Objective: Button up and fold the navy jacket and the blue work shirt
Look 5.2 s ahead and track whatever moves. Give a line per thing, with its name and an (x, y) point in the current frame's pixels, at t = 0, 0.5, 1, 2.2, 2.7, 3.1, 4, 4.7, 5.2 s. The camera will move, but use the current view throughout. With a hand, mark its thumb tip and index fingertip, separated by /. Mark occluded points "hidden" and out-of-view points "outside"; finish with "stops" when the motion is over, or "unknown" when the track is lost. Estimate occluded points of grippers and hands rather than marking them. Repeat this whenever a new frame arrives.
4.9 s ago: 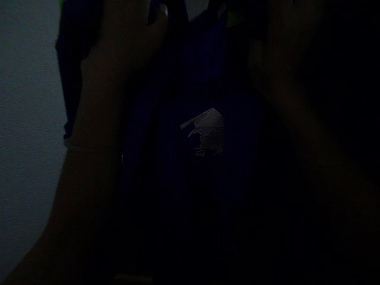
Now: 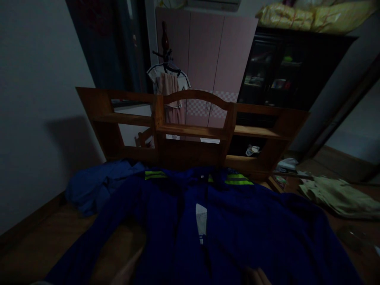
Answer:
navy jacket with reflective stripes: hidden hidden (203, 248) (200, 238) (198, 237) (198, 232) (198, 231) (201, 232) (201, 237)

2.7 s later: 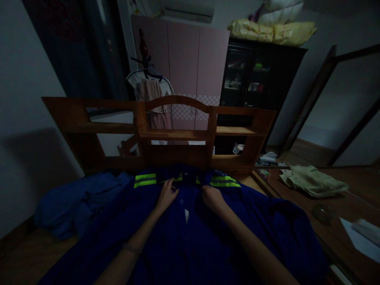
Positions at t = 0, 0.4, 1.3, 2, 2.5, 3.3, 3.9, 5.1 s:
right hand: (206, 192)/(203, 192) (208, 182)/(211, 173) (201, 185)/(198, 185) (197, 187)/(194, 186) stops

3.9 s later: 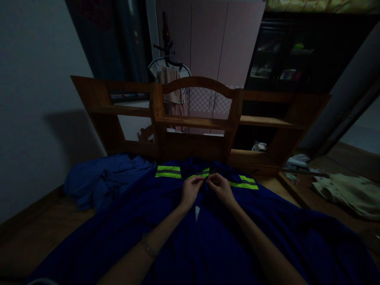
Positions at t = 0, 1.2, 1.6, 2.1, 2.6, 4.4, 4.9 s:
navy jacket with reflective stripes: (203, 234) (201, 236) (202, 237) (202, 235) (202, 236) (196, 248) (201, 257)
left hand: (204, 181)/(205, 179) (204, 181)/(202, 181) (204, 181)/(202, 181) (203, 182)/(201, 180) (204, 183)/(202, 180) (202, 194)/(204, 182) (208, 210)/(206, 209)

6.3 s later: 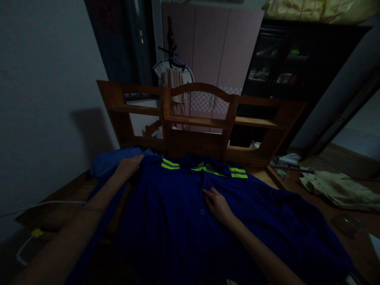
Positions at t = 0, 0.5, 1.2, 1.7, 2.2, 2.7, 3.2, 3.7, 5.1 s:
navy jacket with reflective stripes: (202, 222) (202, 218) (204, 202) (204, 202) (204, 205) (204, 207) (204, 209) stops
right hand: (208, 197)/(203, 192) (214, 188)/(209, 185) (207, 182)/(205, 183) (209, 180)/(210, 186) (207, 184)/(207, 185) (210, 184)/(210, 184) (208, 186)/(208, 184) (209, 182)/(208, 183) (210, 181)/(210, 182)

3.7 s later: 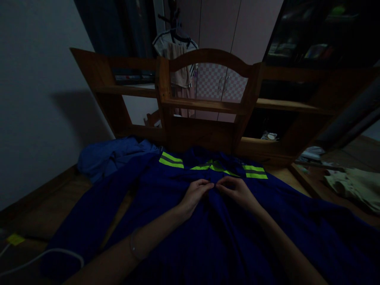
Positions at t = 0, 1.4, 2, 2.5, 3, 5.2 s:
navy jacket with reflective stripes: (211, 223) (213, 226) (214, 226) (214, 226) (214, 226) (208, 204)
left hand: (214, 185)/(214, 185) (216, 188)/(216, 183) (217, 187)/(218, 183) (216, 188)/(216, 184) (217, 189)/(217, 183) (149, 139)/(136, 128)
right hand: (219, 186)/(217, 187) (220, 185)/(220, 186) (221, 182)/(221, 187) (220, 188)/(221, 187) (220, 191)/(219, 178) (278, 146)/(283, 136)

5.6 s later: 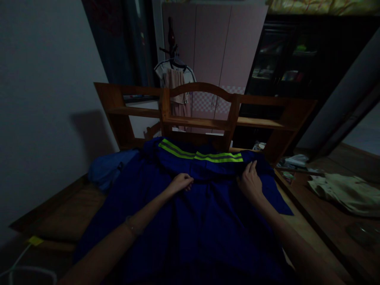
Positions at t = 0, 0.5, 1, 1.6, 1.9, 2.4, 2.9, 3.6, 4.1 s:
navy jacket with reflective stripes: (199, 210) (199, 218) (195, 219) (198, 204) (195, 207) (196, 209) (197, 211) stops
left hand: (192, 177)/(190, 176) (193, 238)/(199, 225) (193, 176)/(193, 172) (195, 179)/(196, 176) (195, 183)/(195, 180) (195, 178)/(197, 173) (197, 182)/(200, 177) (202, 194)/(203, 177) (202, 190)/(201, 185)
right hand: (240, 177)/(248, 163) (216, 212)/(213, 213) (212, 182)/(211, 170) (209, 177)/(215, 163) (203, 182)/(203, 182) (203, 184)/(204, 179) (207, 184)/(203, 178) stops

